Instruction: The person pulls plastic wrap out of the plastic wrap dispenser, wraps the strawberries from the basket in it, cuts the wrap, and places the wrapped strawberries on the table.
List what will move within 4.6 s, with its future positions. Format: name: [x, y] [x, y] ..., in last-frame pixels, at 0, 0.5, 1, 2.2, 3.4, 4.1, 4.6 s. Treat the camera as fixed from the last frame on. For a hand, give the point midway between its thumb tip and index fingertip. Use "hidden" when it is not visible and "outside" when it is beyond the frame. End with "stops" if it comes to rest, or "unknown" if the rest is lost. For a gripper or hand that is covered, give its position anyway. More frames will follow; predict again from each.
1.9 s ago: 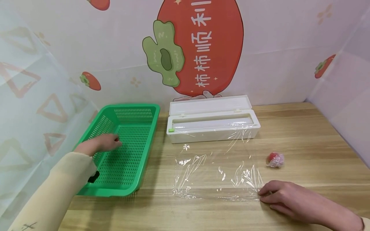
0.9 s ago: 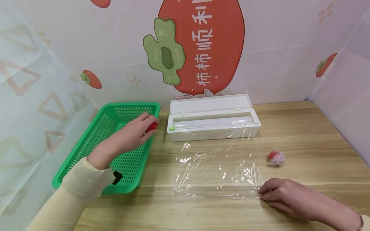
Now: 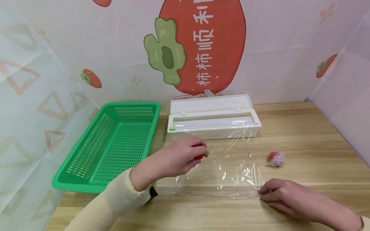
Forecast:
small red fruit with stem: [199, 155] [213, 162] [220, 171] [220, 177] stops
left hand: [201, 160] [215, 171] [222, 179] [222, 186] [221, 180] stops

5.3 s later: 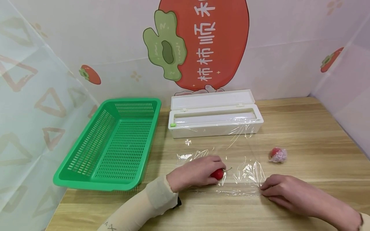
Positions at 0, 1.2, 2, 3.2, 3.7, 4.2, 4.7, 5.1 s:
clear plastic wrap sheet: [220, 162] [220, 161] [220, 160] [218, 158] [217, 156] stops
right hand: [262, 199] [225, 196] [220, 193] [216, 179] [217, 176] [218, 174] [219, 173] [220, 176]

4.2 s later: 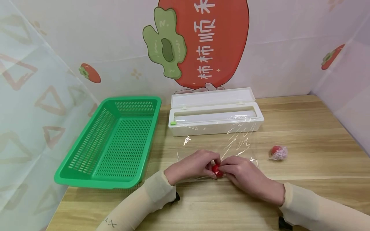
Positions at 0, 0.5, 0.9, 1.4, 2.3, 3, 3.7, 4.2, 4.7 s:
left hand: [216, 174] [216, 172] [216, 173] [216, 172] [214, 170] [214, 171] [213, 167] [211, 164] [214, 170]

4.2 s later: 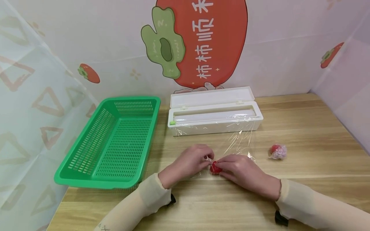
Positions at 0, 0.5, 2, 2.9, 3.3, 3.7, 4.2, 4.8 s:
small red fruit with stem: [216, 168] [216, 166] [217, 161] [217, 158] [217, 157] [217, 154] [216, 152] [216, 148]
clear plastic wrap sheet: [216, 150] [216, 148] [216, 145] [216, 143] [216, 142] [215, 141] stops
left hand: [210, 163] [214, 169] [214, 165] [215, 160] [214, 159] [214, 156] [212, 153] [211, 149]
right hand: [215, 171] [214, 168] [215, 163] [215, 159] [215, 157] [219, 154] [217, 154] [214, 150]

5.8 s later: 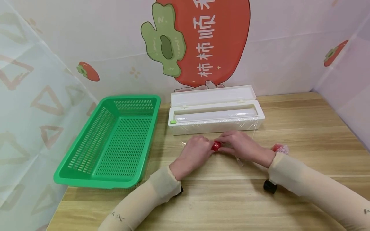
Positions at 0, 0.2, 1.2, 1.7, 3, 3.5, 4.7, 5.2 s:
clear plastic wrap sheet: [216, 137] [216, 138] [218, 138] [220, 140] [211, 141] [208, 142] stops
left hand: [211, 148] [210, 149] [212, 148] [211, 149] [201, 150] [193, 153] [174, 129] [174, 129]
right hand: [213, 147] [213, 147] [226, 149] [237, 150] [213, 148] stops

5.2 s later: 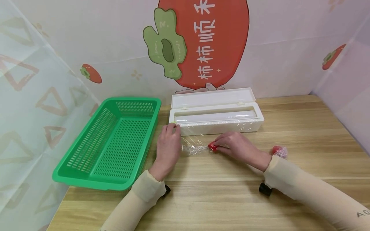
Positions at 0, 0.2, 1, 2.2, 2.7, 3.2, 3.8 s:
clear plastic wrap sheet: [206, 143] [206, 143] [199, 144] stops
green sliding cutter tab: [175, 123] [175, 123] [175, 123] [175, 123] [172, 124] [174, 125] [185, 123]
right hand: [212, 149] [212, 148] [212, 140] [170, 123] [169, 126] [171, 125] [181, 124]

